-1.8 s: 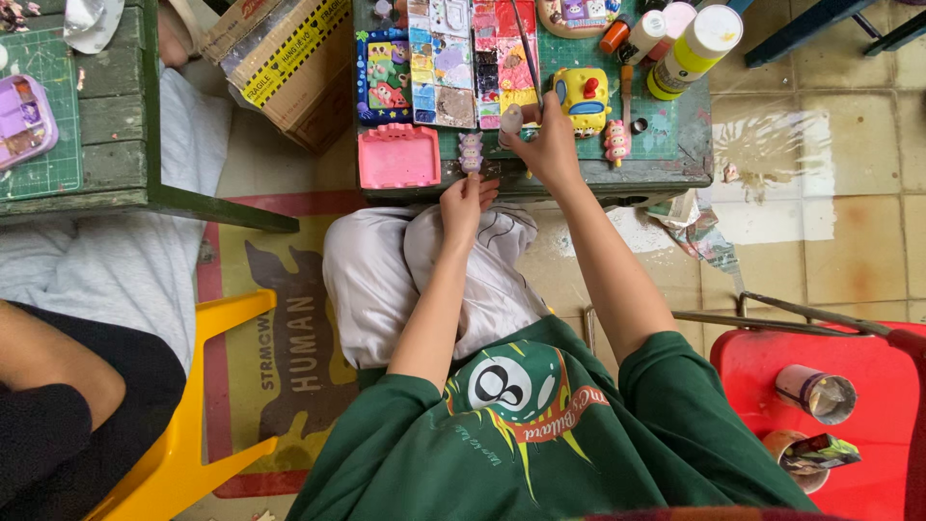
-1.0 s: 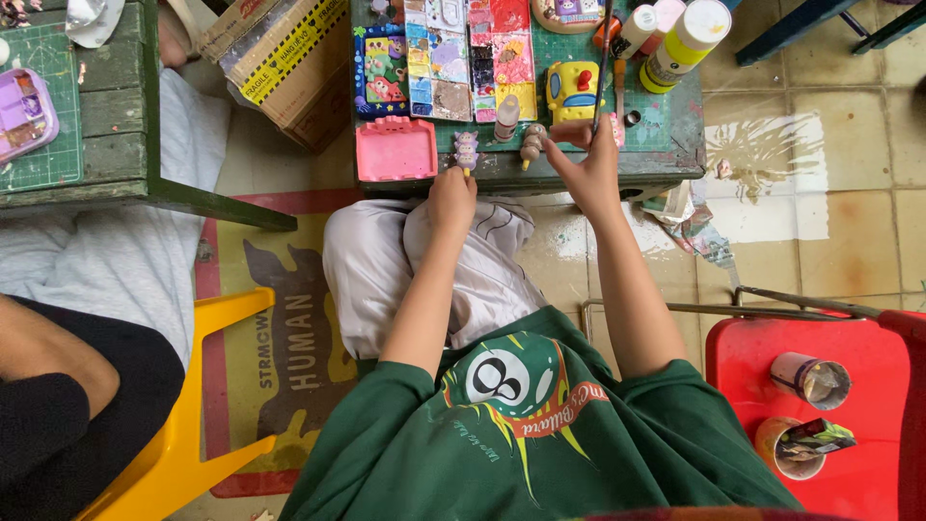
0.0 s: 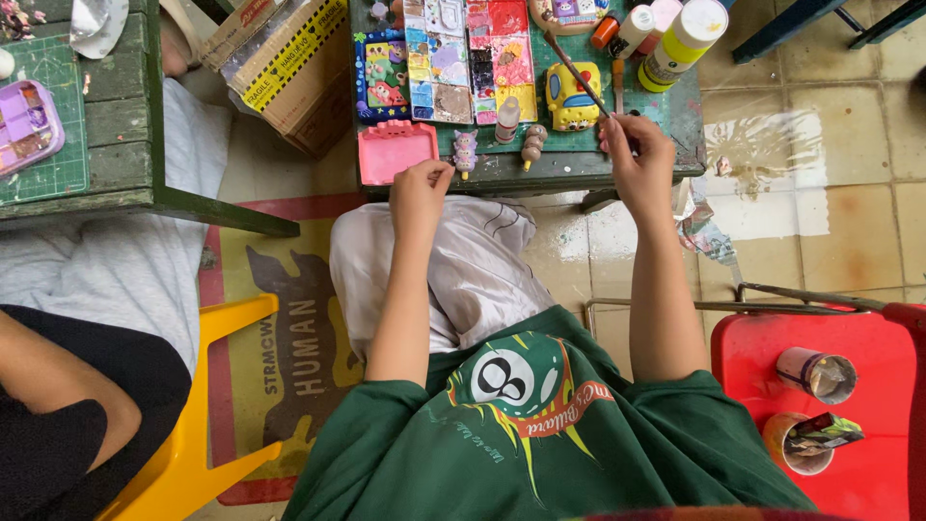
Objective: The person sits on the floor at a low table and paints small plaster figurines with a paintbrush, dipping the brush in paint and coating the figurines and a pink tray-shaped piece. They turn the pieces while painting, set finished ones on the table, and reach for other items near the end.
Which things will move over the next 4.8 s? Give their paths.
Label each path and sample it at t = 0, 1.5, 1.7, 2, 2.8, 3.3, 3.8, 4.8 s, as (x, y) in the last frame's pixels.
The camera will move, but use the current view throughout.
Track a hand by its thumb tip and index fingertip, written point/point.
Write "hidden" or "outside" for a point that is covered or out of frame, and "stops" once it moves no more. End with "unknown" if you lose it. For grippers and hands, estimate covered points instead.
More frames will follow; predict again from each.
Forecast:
pink plaster tray: (398, 152) (398, 152) (398, 152) (399, 157) (421, 169) (525, 171) (570, 184) (576, 198)
blue-handled paintbrush: (582, 81) (548, 71) (541, 79) (542, 79) (633, 133) (633, 199) (664, 214) (646, 203)
left hand: (452, 170)/(446, 169) (375, 161)/(361, 152) (374, 161)/(363, 154) (368, 160)/(364, 155) (388, 195)/(384, 180) (464, 182)/(473, 153) (490, 183)/(500, 152) (496, 193)/(507, 164)
right hand: (610, 124)/(603, 124) (549, 60)/(556, 62) (542, 68)/(551, 67) (542, 66)/(552, 67) (677, 134)/(662, 134) (657, 210)/(659, 198) (690, 216)/(687, 220) (656, 199)/(656, 208)

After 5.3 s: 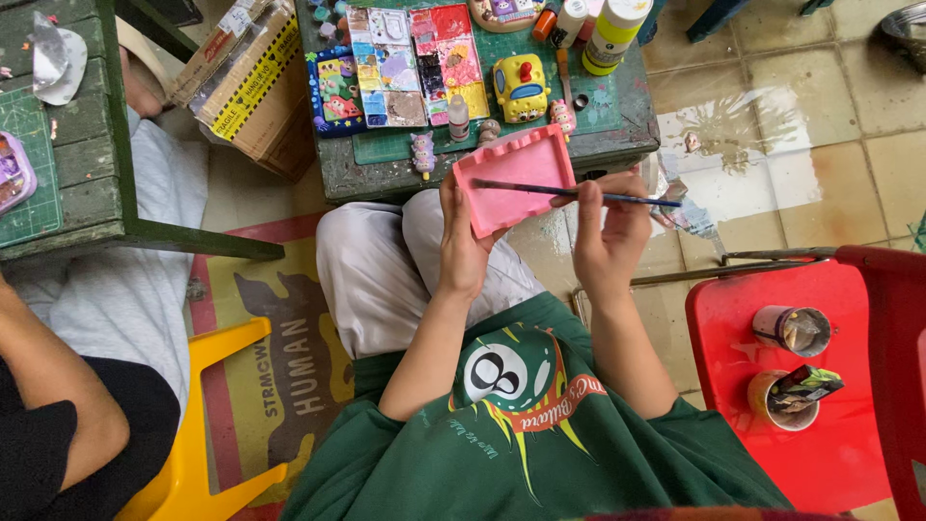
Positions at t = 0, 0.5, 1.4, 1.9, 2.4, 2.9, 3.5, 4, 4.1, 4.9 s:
pink plaster tray: (515, 179) (504, 178) (497, 174) stops
blue-handled paintbrush: (576, 192) (608, 179) (551, 209) (546, 211) (599, 186) (579, 182) (579, 190) (549, 227) (545, 218) (524, 228)
left hand: (456, 191)/(464, 164) (452, 197)/(453, 166) (448, 196)/(445, 165) (449, 196)/(447, 165) (443, 197)/(442, 167) (439, 196)/(437, 167) (437, 196)/(437, 166) (441, 194)/(439, 162) (440, 192)/(439, 160) (434, 187)/(442, 154)
right hand: (599, 181)/(602, 188) (609, 175)/(611, 182) (551, 208)/(556, 208) (542, 208)/(551, 207) (600, 179)/(599, 184) (588, 176)/(585, 181) (589, 184)/(588, 188) (544, 223)/(547, 225) (550, 216)/(553, 215) (523, 227)/(526, 225)

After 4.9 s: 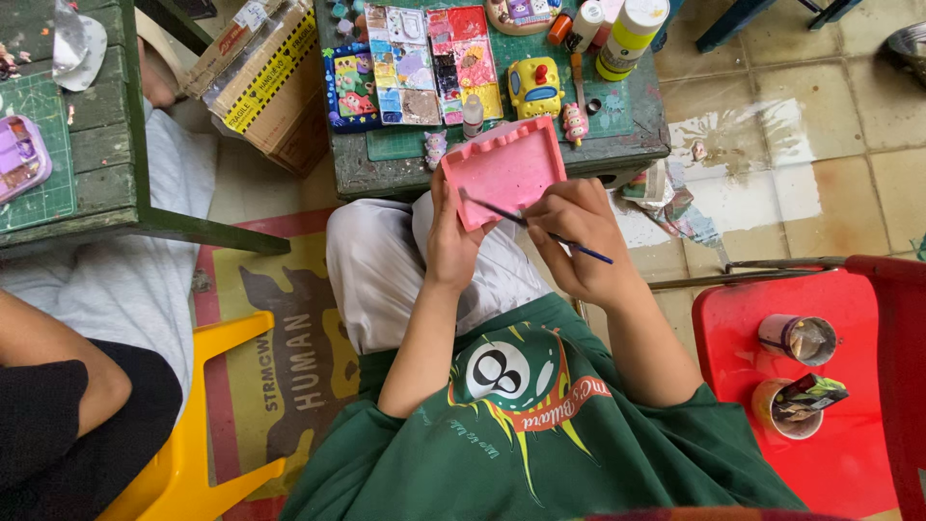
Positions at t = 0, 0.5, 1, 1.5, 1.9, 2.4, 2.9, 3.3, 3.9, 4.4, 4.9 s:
pink plaster tray: (503, 172) (501, 171) (495, 169) (493, 169) (492, 171) (489, 170) (486, 171) (484, 168) (482, 167) (484, 172) (469, 185)
blue-handled paintbrush: (535, 229) (551, 222) (565, 229) (570, 224) (579, 202) (591, 205) (592, 207) (609, 193) (587, 195) (599, 194) (628, 183)
left hand: (445, 186)/(454, 154) (443, 185)/(448, 152) (440, 182)/(445, 151) (436, 179)/(444, 151) (436, 180)/(445, 151) (436, 176)/(439, 150) (432, 176)/(436, 150) (428, 177)/(433, 149) (427, 179)/(432, 150) (430, 177)/(439, 152) (406, 181)/(452, 157)
right hand: (534, 228)/(538, 225) (549, 230)/(553, 225) (555, 227)/(561, 226) (566, 217)/(571, 217) (577, 203)/(583, 205) (584, 203)/(587, 203) (590, 202)/(595, 204) (611, 184)/(619, 190) (584, 197)/(588, 196) (588, 188)/(590, 186) (662, 179)/(650, 184)

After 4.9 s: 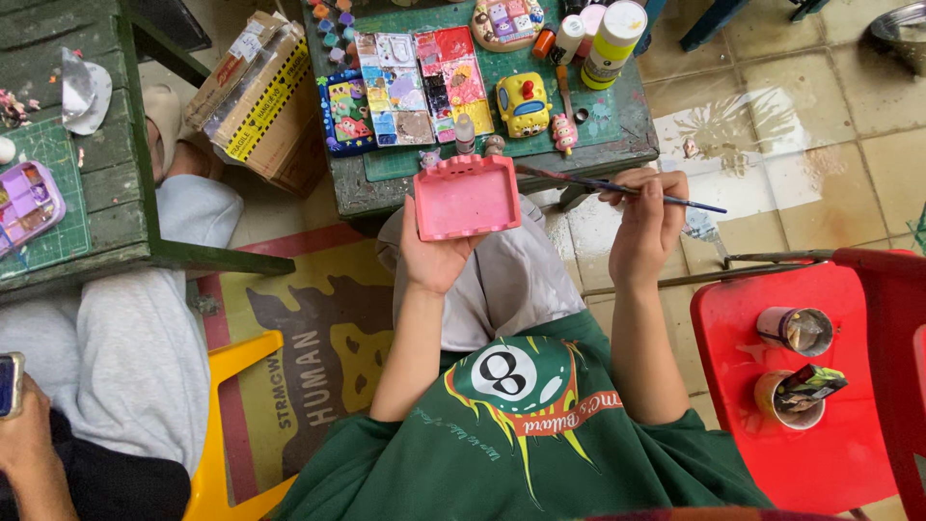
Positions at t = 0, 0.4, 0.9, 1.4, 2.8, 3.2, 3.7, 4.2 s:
pink plaster tray: (466, 197) (408, 212) (409, 219) (415, 217) (418, 217) (419, 213) (463, 191) (485, 189)
blue-handled paintbrush: (619, 188) (574, 158) (537, 124) (499, 91) (509, 89) (548, 86) (584, 168) (551, 204)
left hand: (404, 197)/(448, 171) (359, 232)/(387, 193) (364, 244)/(382, 205) (368, 241)/(389, 204) (372, 239)/(394, 204) (371, 236)/(393, 200) (398, 204)/(438, 169) (415, 205)/(462, 168)
right hand: (652, 182)/(640, 187) (596, 153)/(590, 159) (548, 114)/(544, 124) (497, 77)/(508, 82) (509, 66)/(521, 76) (557, 64)/(561, 75) (605, 163)/(611, 167) (548, 200)/(559, 208)

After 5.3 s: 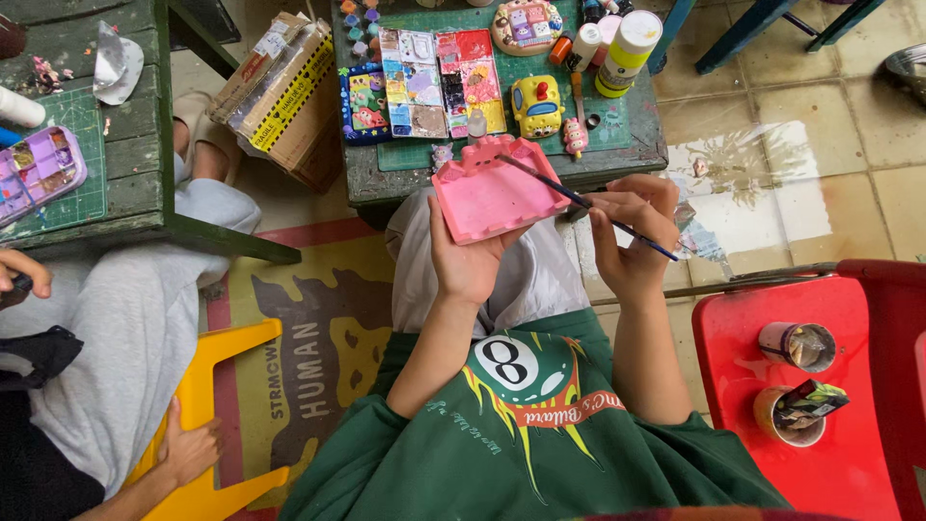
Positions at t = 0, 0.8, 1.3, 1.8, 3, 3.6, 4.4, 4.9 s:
pink plaster tray: (499, 190) (500, 191) (496, 191) (488, 193) (480, 191) (456, 186) (432, 195) (435, 196)
blue-handled paintbrush: (587, 207) (588, 204) (571, 205) (584, 206) (612, 196) (623, 178) (507, 99) (496, 87)
left hand: (430, 200)/(478, 169) (430, 201)/(479, 169) (427, 203)/(471, 170) (420, 205)/(465, 170) (416, 203)/(440, 162) (396, 198)/(420, 158) (384, 217)/(396, 180) (389, 217)/(400, 181)
right hand: (584, 203)/(591, 210) (592, 199)/(602, 207) (581, 205)/(587, 209) (588, 204)/(594, 206) (620, 195)/(628, 199) (647, 181)/(640, 183) (502, 93)/(516, 98) (490, 79)/(504, 81)

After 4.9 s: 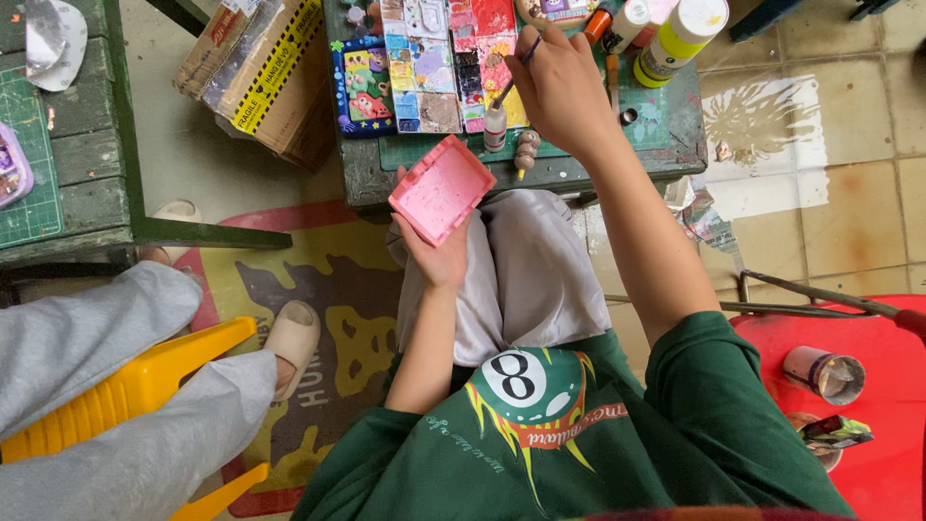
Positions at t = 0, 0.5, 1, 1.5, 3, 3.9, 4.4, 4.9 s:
pink plaster tray: (441, 190) (442, 190) (444, 189) (445, 190) (446, 189) (482, 200) stops
blue-handled paintbrush: (517, 71) (514, 70) (518, 67) (506, 72) (538, 70) (624, 170) (613, 184) (589, 224)
left hand: (391, 215)/(402, 170) (393, 214)/(404, 169) (393, 212)/(404, 169) (394, 213)/(406, 168) (395, 210)/(408, 167) (415, 205)/(448, 159) (423, 215)/(454, 164) (427, 223)/(449, 165)
right hand: (511, 61)/(527, 63) (503, 57)/(516, 48) (507, 55)/(527, 50) (495, 63)/(512, 57) (537, 53)/(550, 57) (658, 157)/(650, 162) (638, 176)/(636, 181) (589, 217)/(596, 221)

